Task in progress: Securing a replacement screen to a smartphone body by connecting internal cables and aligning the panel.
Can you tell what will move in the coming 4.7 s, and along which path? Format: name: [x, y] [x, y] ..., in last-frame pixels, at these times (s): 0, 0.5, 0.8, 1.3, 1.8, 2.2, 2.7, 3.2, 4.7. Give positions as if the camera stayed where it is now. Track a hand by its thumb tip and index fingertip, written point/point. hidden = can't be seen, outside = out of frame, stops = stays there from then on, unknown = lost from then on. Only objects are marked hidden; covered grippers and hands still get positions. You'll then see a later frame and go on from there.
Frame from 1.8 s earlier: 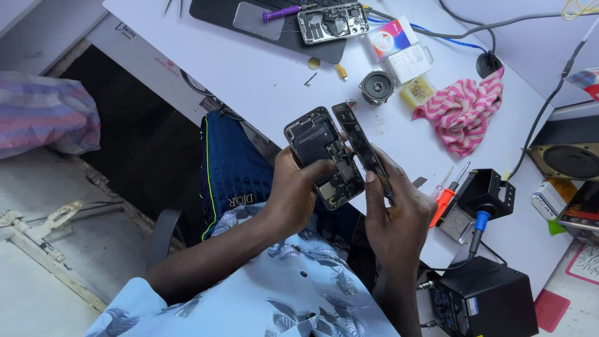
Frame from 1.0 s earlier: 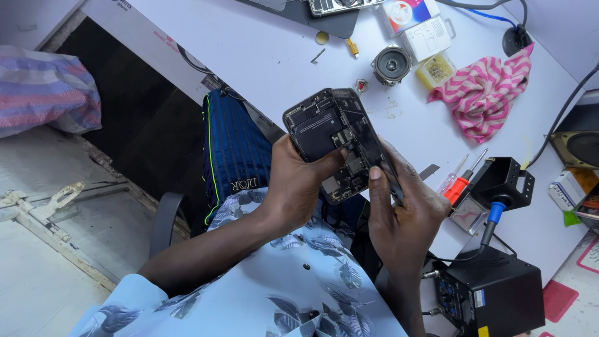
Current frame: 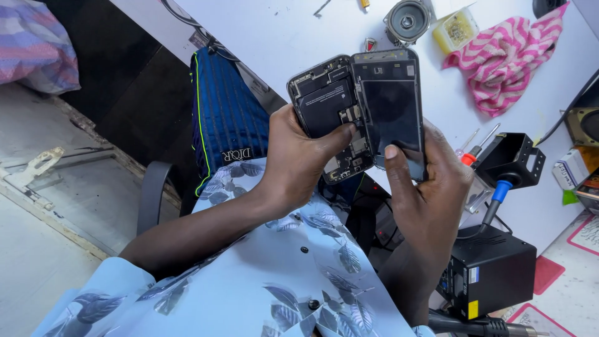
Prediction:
replacement phone screen: [390, 114] [390, 121] [391, 126] [386, 127] [381, 126] [379, 124] [379, 127] [380, 132] [375, 124]
left hand: [356, 123]/[349, 98] [358, 126]/[354, 110] [361, 129]/[355, 105] [356, 129]/[353, 108] [353, 128]/[350, 105] [350, 127]/[349, 106] [350, 126]/[347, 105] [352, 128]/[347, 103] [339, 120]/[333, 95]
right hand: [390, 143]/[395, 117] [399, 150]/[408, 124] [400, 159]/[412, 135] [394, 159]/[406, 139] [389, 158]/[401, 137] [389, 156]/[405, 138] [387, 157]/[401, 137] [390, 161]/[403, 145] [382, 141]/[388, 113]

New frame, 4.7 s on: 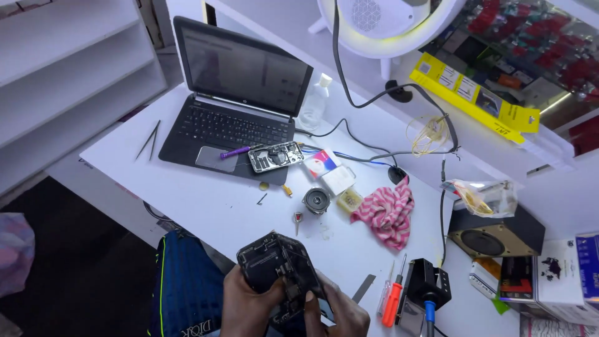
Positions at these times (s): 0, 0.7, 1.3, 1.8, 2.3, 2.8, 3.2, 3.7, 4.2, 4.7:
open smartphone body: [272, 275] [278, 283] [281, 281] [282, 278] [282, 278] [283, 281] stops
replacement phone screen: [304, 275] [318, 279] [323, 279] [323, 275] [326, 276] [328, 278] [328, 281] [337, 287] [334, 287] [340, 290]
left hand: [285, 276]/[278, 257] [292, 283]/[283, 258] [292, 288]/[283, 251] [293, 283]/[282, 245] [297, 280]/[284, 248] [297, 283]/[287, 260] [296, 286]/[285, 263] [293, 288]/[275, 250] stops
right hand: [311, 287]/[311, 266] [298, 283]/[313, 276] [305, 280]/[326, 295] [307, 277]/[330, 295] [307, 278]/[330, 290] [307, 281]/[332, 297] [307, 284]/[334, 304] [308, 287]/[339, 302] [306, 288]/[334, 287] [306, 293]/[338, 288]

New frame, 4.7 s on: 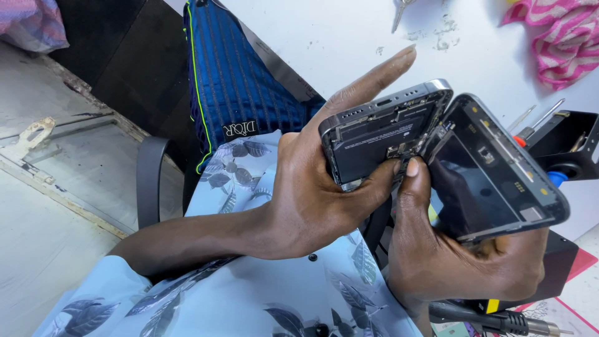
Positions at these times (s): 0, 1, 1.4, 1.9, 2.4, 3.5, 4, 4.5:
open smartphone body: [382, 146] [383, 93] [396, 79] [404, 70] [398, 70] [396, 66] stops
replacement phone screen: [487, 173] [467, 104] [474, 87] [474, 81] [453, 82] stops
left hand: [400, 163]/[383, 78] [404, 109]/[396, 52] [419, 97]/[410, 34] [422, 84]/[423, 27] [410, 88]/[413, 32] [406, 80]/[410, 26] [409, 79]/[410, 24] [406, 80]/[407, 30]
right hand: [414, 159]/[478, 164] [417, 104]/[460, 141] [430, 94]/[466, 109] [424, 78]/[453, 73] [419, 84]/[430, 76] [416, 84]/[429, 81] stops

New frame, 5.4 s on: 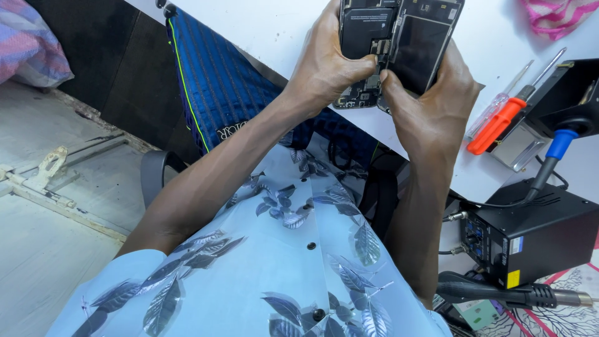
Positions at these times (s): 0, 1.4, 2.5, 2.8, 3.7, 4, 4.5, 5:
open smartphone body: [365, 42] [369, 56] [363, 61] [362, 61] [361, 68] [356, 72] [344, 74] [345, 79]
replacement phone screen: [422, 45] [427, 52] [418, 54] [418, 51] [411, 52] [403, 53] [389, 53] [379, 43]
left hand: [378, 55]/[373, 4] [380, 68]/[369, 11] [370, 69]/[364, 16] [370, 68]/[363, 17] [363, 31]/outside [359, 25]/[364, 3] [364, 20]/outside [342, 20]/[348, 14]
right hand: [385, 67]/[402, 42] [388, 76]/[419, 68] [384, 76]/[412, 71] [386, 78]/[413, 73] [381, 85]/[437, 58] [377, 89]/[426, 60] [372, 88]/[415, 52] [391, 90]/[394, 77]

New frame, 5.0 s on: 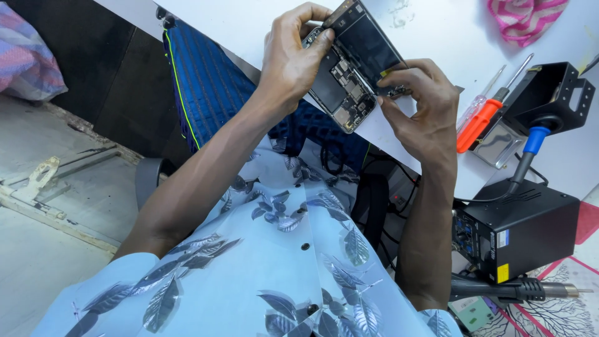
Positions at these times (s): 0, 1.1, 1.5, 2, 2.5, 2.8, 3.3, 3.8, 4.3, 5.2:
replacement phone screen: [369, 49] [371, 45] [370, 48] [369, 48] [368, 48] [368, 48] [366, 51] [364, 50] [361, 60] [361, 56]
left hand: [334, 28]/[339, 23] [330, 38]/[338, 27] [330, 39]/[337, 27] [331, 39]/[337, 27] [333, 37]/[339, 27] [331, 39]/[338, 28] [330, 38]/[339, 27] [329, 38]/[336, 31] [323, 47]/[331, 33] [323, 44]/[343, 31]
right hand: [382, 92]/[384, 79] [381, 86]/[378, 82] [382, 86]/[377, 83] [381, 82]/[383, 82] [382, 82]/[383, 83] [381, 83]/[382, 84] [380, 81]/[382, 84] [375, 82]/[377, 83] [375, 83]/[376, 91] [377, 93]/[364, 92]

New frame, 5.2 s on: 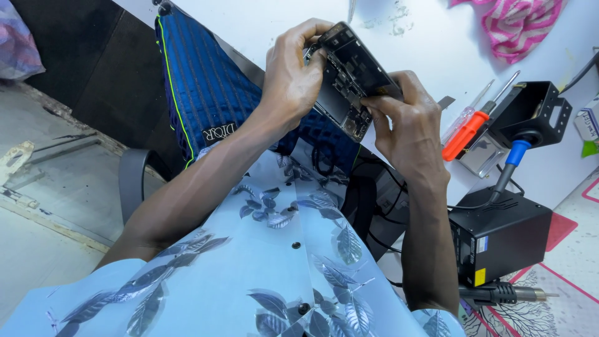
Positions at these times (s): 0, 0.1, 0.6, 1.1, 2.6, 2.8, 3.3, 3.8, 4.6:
open smartphone body: [339, 95] [337, 94] [333, 95] [337, 96] [318, 129] [291, 178] [287, 112] [290, 79] [292, 84]
replacement phone screen: [359, 64] [358, 63] [357, 68] [365, 75] [321, 125] [293, 176] [288, 109] [291, 76] [250, 116]
left hand: [323, 49]/[344, 38] [319, 50]/[341, 37] [319, 50]/[338, 34] [321, 46]/[344, 29] [248, 45]/[315, 53] [250, 87]/[308, 128] [254, 57]/[319, 71] [246, 60]/[281, 29] [260, 117]/[248, 10]
right hand: [372, 101]/[361, 100] [371, 103]/[360, 99] [373, 106]/[353, 103] [382, 108]/[387, 74] [342, 164]/[351, 113] [330, 195]/[298, 163] [350, 105]/[381, 48] [285, 133]/[334, 83] [266, 161]/[273, 139]

